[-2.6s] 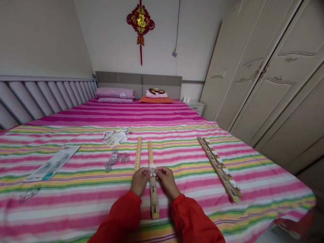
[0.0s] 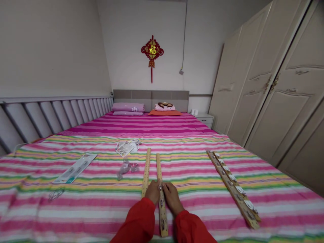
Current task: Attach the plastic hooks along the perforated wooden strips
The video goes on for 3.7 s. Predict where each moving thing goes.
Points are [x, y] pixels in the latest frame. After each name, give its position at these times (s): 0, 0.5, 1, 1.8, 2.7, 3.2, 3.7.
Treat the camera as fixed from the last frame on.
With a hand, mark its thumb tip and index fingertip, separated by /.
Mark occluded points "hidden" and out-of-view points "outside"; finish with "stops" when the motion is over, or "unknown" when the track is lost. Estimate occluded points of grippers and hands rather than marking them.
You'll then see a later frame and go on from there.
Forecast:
clear plastic adhesive hook: [120, 175] [120, 175] [130, 178] [151, 184] [160, 190] [161, 177] [161, 172]
left hand: [160, 183]/[163, 185] [128, 174]/[127, 171] unknown
right hand: [162, 181]/[160, 188] [165, 182]/[162, 187] [166, 182]/[164, 181] [160, 188]/[160, 189] [166, 187]/[168, 193] [164, 174]/[165, 174] [163, 171]/[162, 169]

